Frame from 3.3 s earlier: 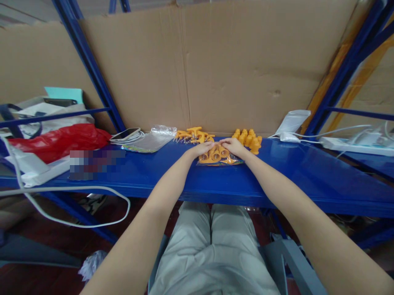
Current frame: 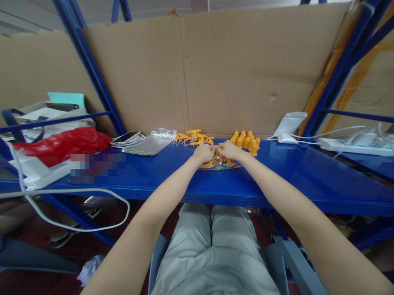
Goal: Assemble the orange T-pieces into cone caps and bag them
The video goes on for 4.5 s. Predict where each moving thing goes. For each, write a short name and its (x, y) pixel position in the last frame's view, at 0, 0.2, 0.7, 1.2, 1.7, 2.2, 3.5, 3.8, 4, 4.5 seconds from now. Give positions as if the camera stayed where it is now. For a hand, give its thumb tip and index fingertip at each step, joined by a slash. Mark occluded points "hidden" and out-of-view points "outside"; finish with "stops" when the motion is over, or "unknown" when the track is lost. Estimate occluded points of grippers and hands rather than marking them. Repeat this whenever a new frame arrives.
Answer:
clear plastic bag of orange parts: (219, 161) (219, 161) (219, 162) (219, 160) (218, 160) (218, 161) (217, 159) (216, 158) (213, 158) (211, 159)

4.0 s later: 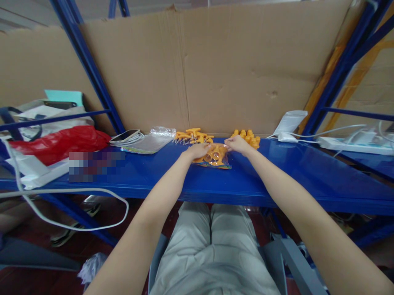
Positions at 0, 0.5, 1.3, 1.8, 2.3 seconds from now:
clear plastic bag of orange parts: (213, 157) (210, 157) (208, 160) (206, 161) (204, 160)
right hand: (222, 142)/(219, 147) (221, 147)/(219, 148) (218, 148)/(218, 151) stops

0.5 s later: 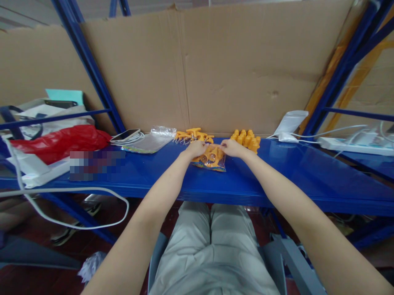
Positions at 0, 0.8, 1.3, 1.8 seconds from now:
left hand: (208, 143)/(206, 149) (213, 146)/(213, 148) stops

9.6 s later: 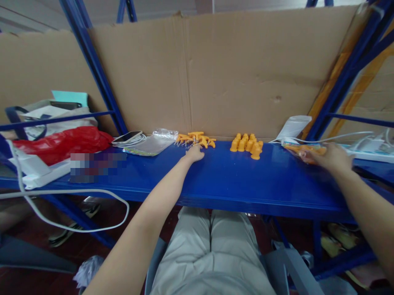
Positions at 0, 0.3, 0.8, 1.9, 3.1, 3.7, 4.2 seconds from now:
clear plastic bag of orange parts: (309, 152) (318, 156) stops
orange T-piece with metal spiral: (211, 143) (211, 143) (211, 143) (211, 143) (218, 148) (221, 150) (216, 153)
orange cone cap: (255, 151) (255, 151) (255, 152) (255, 152) (254, 153) (238, 154) (229, 154)
left hand: (202, 155)/(204, 149) (202, 155)/(204, 150) (199, 154)/(201, 146) (198, 139)/(198, 138) (208, 153)/(212, 153) (212, 157)/(218, 158) (210, 156)/(220, 151)
right hand: (304, 148)/(316, 146) (278, 132)/(277, 136) (250, 138)/(248, 144) (255, 139)/(253, 145) (254, 146)/(252, 147) (234, 155)/(232, 147) (229, 157)/(226, 151)

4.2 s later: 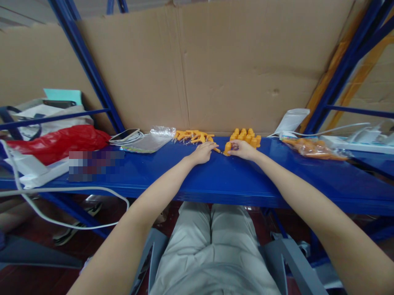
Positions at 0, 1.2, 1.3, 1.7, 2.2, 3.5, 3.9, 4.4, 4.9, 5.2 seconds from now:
orange T-piece with metal spiral: (214, 148) (199, 146) (199, 145) (203, 144) (204, 145) stops
left hand: (209, 152)/(218, 147) (197, 150)/(199, 147) (197, 149)/(199, 144) (201, 149)/(202, 143) (202, 150)/(204, 143) (206, 150)/(208, 143) stops
right hand: (227, 153)/(224, 147) (223, 150)/(226, 148) (222, 150)/(225, 149) (234, 150)/(231, 145) (232, 149)/(230, 145) (223, 139)/(226, 144) (224, 142)/(226, 142) (226, 134)/(228, 147) (228, 145)/(226, 142) (227, 139)/(230, 147)

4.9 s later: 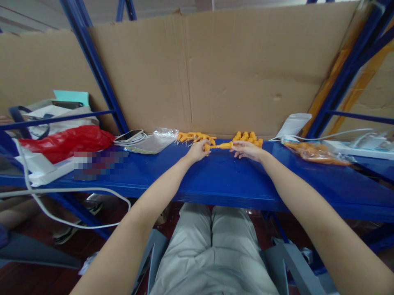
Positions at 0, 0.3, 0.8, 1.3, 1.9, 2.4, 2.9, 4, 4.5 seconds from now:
orange T-piece with metal spiral: (209, 147) (209, 147) (209, 147) (209, 147) (209, 147) (209, 146) (210, 147) (216, 148) (224, 145)
orange cone cap: (228, 146) (228, 147) (227, 146) (227, 146) (227, 146) (227, 146) (227, 147) (227, 155) (232, 151)
orange cone cap: hidden hidden hidden hidden hidden hidden hidden (240, 145) (254, 146)
left hand: (209, 152)/(209, 145) (209, 153)/(210, 146) (209, 152)/(210, 146) (209, 152)/(210, 145) (209, 152)/(210, 145) (208, 153)/(211, 143) (208, 153)/(211, 145) (212, 148)/(217, 147) (222, 146)/(224, 145)
right hand: (230, 148)/(228, 145) (229, 142)/(232, 150) (229, 145)/(229, 147) (228, 143)/(227, 147) (228, 145)/(229, 148) (228, 147)/(229, 146) (227, 139)/(229, 151) (236, 138)/(237, 147) (259, 137)/(258, 134)

